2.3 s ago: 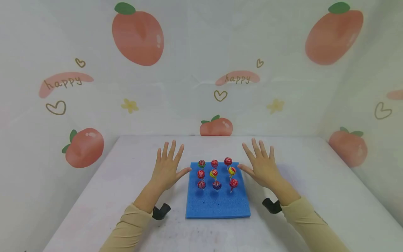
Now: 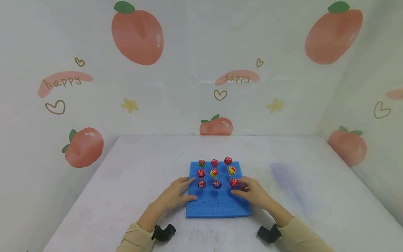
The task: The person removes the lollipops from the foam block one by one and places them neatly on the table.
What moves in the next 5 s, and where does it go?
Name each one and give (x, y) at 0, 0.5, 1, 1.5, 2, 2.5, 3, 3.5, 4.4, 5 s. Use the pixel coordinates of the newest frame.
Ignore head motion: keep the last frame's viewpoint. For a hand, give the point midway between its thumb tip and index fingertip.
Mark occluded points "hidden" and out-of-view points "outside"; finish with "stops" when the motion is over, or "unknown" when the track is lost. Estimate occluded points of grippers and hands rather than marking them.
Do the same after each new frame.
red lollipop: (234, 183) (233, 183) (234, 181) (236, 179) (242, 174) (248, 170) (250, 168) (250, 165) (247, 169) (244, 171)
right hand: (230, 192) (231, 192) (230, 189) (232, 187) (237, 182) (243, 178) (246, 175) (246, 174) (245, 180) (246, 182)

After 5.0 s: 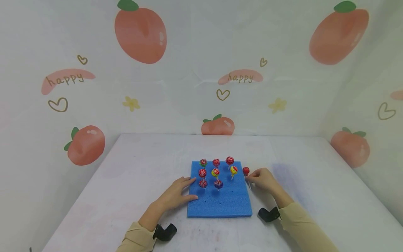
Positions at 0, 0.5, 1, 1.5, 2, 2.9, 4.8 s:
yellow and red lollipop: (234, 170) (234, 170) (234, 170) (234, 170) (233, 170) (234, 168) (253, 165)
right hand: (247, 183) (247, 182) (248, 179) (238, 178) (231, 179) (231, 175) (250, 173)

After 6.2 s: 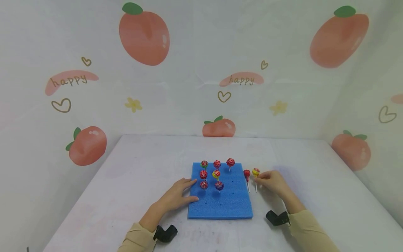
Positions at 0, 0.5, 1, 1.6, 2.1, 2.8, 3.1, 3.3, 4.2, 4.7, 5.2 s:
red lollipop: (230, 162) (230, 162) (230, 162) (230, 162) (230, 162) (230, 162) (230, 162) (230, 162) (230, 162) (233, 159) (237, 158)
right hand: (255, 182) (254, 183) (254, 183) (254, 183) (255, 181) (237, 169) (231, 168) (230, 168) (229, 168) (232, 164) (236, 163)

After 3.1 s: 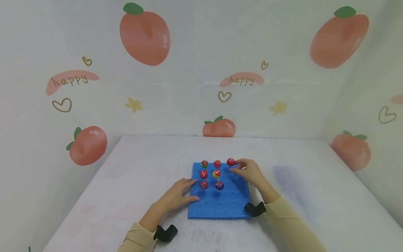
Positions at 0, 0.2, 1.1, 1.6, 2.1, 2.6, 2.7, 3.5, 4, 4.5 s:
red lollipop: (230, 162) (230, 162) (230, 162) (234, 159) (238, 158) (243, 159) (244, 159) (249, 164) (252, 165) (255, 168)
right hand: (232, 168) (230, 168) (230, 168) (232, 164) (236, 163) (241, 165) (242, 165) (248, 170) (250, 172) (253, 176)

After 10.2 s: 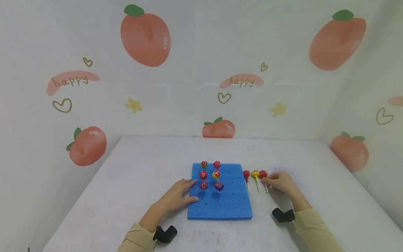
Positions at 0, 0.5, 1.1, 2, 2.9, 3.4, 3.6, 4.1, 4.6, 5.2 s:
purple lollipop: (219, 185) (219, 185) (219, 185) (219, 185) (219, 186) (220, 184) (220, 182) (223, 179) (228, 174) (235, 172)
right hand: (265, 183) (265, 182) (258, 175) (224, 188) (217, 194) (217, 192) (216, 190) (219, 187) (224, 185) (231, 182)

